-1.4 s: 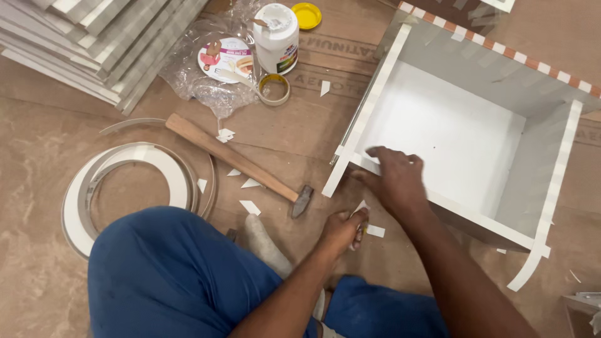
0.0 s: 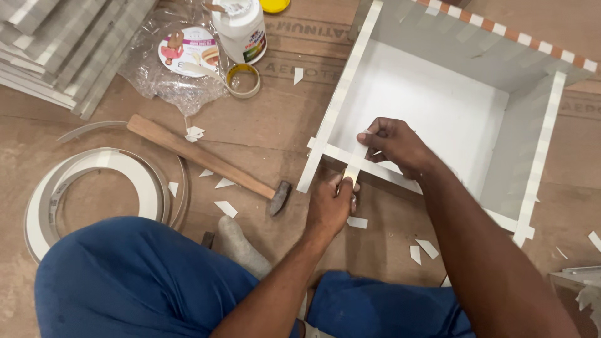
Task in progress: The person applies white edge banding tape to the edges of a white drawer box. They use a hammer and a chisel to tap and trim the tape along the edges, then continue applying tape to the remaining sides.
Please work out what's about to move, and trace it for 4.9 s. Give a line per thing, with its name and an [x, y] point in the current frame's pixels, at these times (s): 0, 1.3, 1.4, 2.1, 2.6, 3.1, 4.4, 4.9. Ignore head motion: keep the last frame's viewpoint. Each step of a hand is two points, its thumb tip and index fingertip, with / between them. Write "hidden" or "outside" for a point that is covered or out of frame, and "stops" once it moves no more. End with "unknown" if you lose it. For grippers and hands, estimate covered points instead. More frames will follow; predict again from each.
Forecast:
white drawer box: [446, 117] [434, 115] [438, 114] [442, 117] [453, 114] [446, 117] [446, 108] [434, 97]
masking tape roll: [348, 188] [355, 214] [352, 212] [365, 207] [368, 204] [361, 206] [382, 203] [356, 170]
left hand: [349, 179]/[355, 193] [359, 201]/[354, 222] [362, 208]/[353, 225] [374, 198]/[376, 215] [372, 188]/[374, 207] [369, 181]/[368, 203] [391, 225]/[400, 212] [368, 163]/[361, 175]
right hand: [360, 137]/[367, 141] [364, 185]/[378, 161] [388, 188]/[400, 172] [401, 154]/[400, 159] [376, 167]/[378, 175] [372, 186]/[386, 171] [407, 204]/[418, 176] [390, 129]/[388, 141]

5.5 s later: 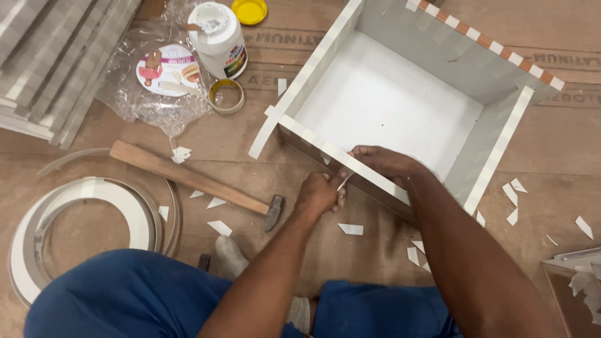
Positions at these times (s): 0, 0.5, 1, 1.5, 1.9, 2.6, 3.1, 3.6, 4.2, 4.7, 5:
masking tape roll: [339, 188] [331, 197] [334, 221] [364, 198] [358, 205] [353, 208] [360, 233] [364, 218] [381, 221] [381, 223] [375, 226]
left hand: [346, 171]/[342, 191] [345, 171]/[338, 195] [350, 200]/[351, 211] [372, 209]/[366, 212] [362, 200]/[365, 209] [361, 187]/[358, 206] [365, 210]/[371, 226] [366, 234]/[374, 226] [394, 211]/[393, 229] [387, 208]/[387, 226] [388, 205]/[384, 225]
right hand: [349, 158]/[350, 166] [344, 174]/[360, 165] [338, 174]/[356, 165] [377, 177]/[380, 181] [382, 162]/[388, 170] [363, 189]/[380, 182] [363, 191]/[381, 182] [388, 198]/[398, 189] [408, 173]/[409, 184] [388, 191]/[389, 193] [387, 191]/[389, 189]

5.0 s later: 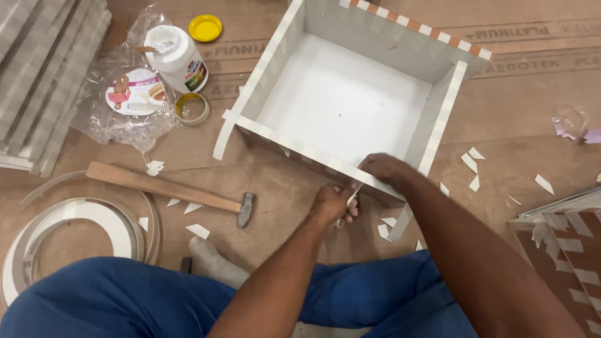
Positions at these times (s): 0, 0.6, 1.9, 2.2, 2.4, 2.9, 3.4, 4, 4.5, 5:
masking tape roll: [347, 205] [345, 201] [370, 214] [367, 201] [364, 207] [366, 210] [361, 215] [329, 203] [330, 225] [330, 225]
wooden-handled hammer: [173, 191] [173, 191] [173, 191] [173, 191] [173, 191] [173, 191] [173, 191] [173, 191] [189, 196] [216, 199]
chisel with dark wooden handle: hidden hidden hidden hidden hidden hidden hidden hidden outside [599, 298]
left hand: [356, 182]/[355, 202] [345, 184]/[351, 196] [382, 213]/[385, 221] [376, 207]/[380, 212] [372, 203]/[379, 212] [372, 199]/[379, 212] [369, 195]/[370, 212] [353, 211]/[341, 206] [201, 210]/[212, 191] [243, 220]/[244, 203]
right hand: [355, 170]/[358, 169] [348, 179]/[366, 170] [402, 179]/[404, 178] [385, 171]/[397, 168] [381, 164]/[394, 161] [376, 179]/[381, 173] [376, 197]/[387, 182] [382, 197]/[394, 166] [495, 308]/[497, 306] [579, 290]/[571, 292]

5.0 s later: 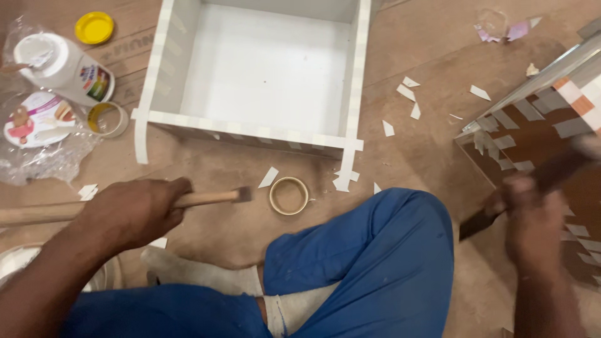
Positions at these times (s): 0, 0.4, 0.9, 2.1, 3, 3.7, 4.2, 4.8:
wooden-handled hammer: [131, 205] [216, 233] [218, 231] [227, 229] [230, 233] [230, 232] [230, 232] [222, 178]
chisel with dark wooden handle: [531, 186] [475, 80] [441, 57] [403, 79] [404, 81] [401, 83] [391, 87] [392, 98]
left hand: [180, 217]/[178, 200] [254, 231]/[232, 238] [252, 234]/[233, 242] [256, 237]/[238, 244] [257, 241]/[240, 243] [256, 241]/[241, 244] [256, 242]/[241, 246] [239, 189]/[240, 159]
right hand: [512, 184]/[508, 189] [555, 29]/[504, 76] [449, 46]/[462, 27] [396, 64]/[396, 81] [399, 65]/[398, 83] [386, 73]/[393, 84] [374, 73]/[384, 80] [372, 95]/[383, 102]

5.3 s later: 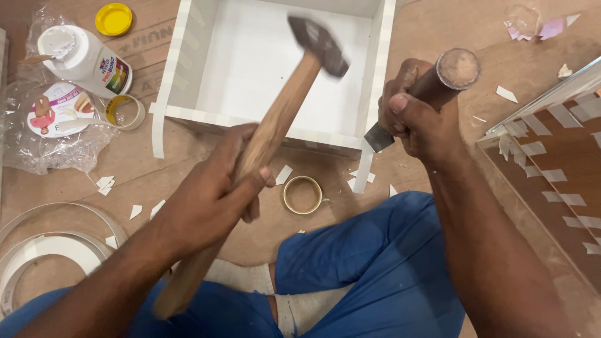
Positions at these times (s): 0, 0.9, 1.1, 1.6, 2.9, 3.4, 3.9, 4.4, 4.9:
wooden-handled hammer: [255, 160] [262, 53] [307, 91] [213, 68] [152, 186] [158, 193] [149, 193] [79, 188] [55, 184]
chisel with dark wooden handle: [420, 103] [416, 106] [414, 111] [411, 110] [439, 158] [403, 165] [417, 175] [308, 42] [127, 48]
left hand: [265, 172]/[258, 137] [337, 84]/[312, 32] [293, 133]/[256, 113] [238, 101]/[219, 74] [172, 186]/[171, 200] [178, 196]/[177, 207] [171, 191]/[169, 204] [99, 175]/[107, 181] [70, 164]/[76, 174]
right hand: [397, 101]/[411, 87] [391, 106]/[409, 105] [385, 111]/[402, 109] [390, 107]/[405, 98] [416, 160]/[424, 158] [363, 155]/[379, 142] [387, 164]/[396, 156] [290, 15]/[304, 3] outside/[101, 21]

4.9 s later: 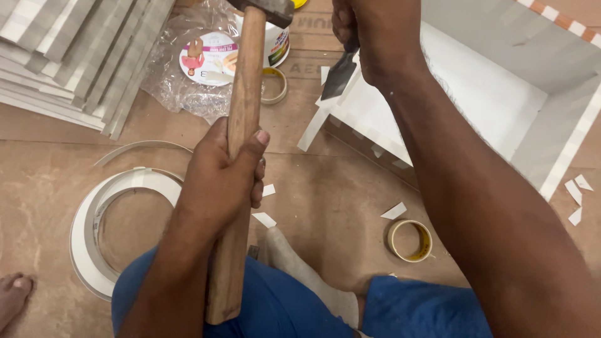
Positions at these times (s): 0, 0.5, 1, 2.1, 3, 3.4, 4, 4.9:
wooden-handled hammer: [242, 146] [246, 141] [249, 141] [159, 58] [216, 25] [227, 34] [190, 71] [211, 127]
chisel with dark wooden handle: [359, 42] [352, 47] [351, 46] [343, 43] [341, 50] [344, 52] [380, 29] [342, 218]
masking tape roll: [271, 85] [271, 85] [271, 85] [271, 85] [271, 85] [271, 85] [271, 85] [304, 99]
left hand: [266, 133]/[259, 143] [270, 130]/[265, 140] [273, 133]/[265, 145] [192, 76]/[185, 24] [204, 73]/[175, 35] [216, 77]/[188, 33] [200, 102]/[179, 94] [308, 83]/[307, 88]
right hand: outside/[352, 9] outside/[346, 28] outside/[344, 29] [308, 18]/[328, 32] [307, 29]/[323, 40] [309, 28]/[328, 41] outside [320, 183]/[324, 169]

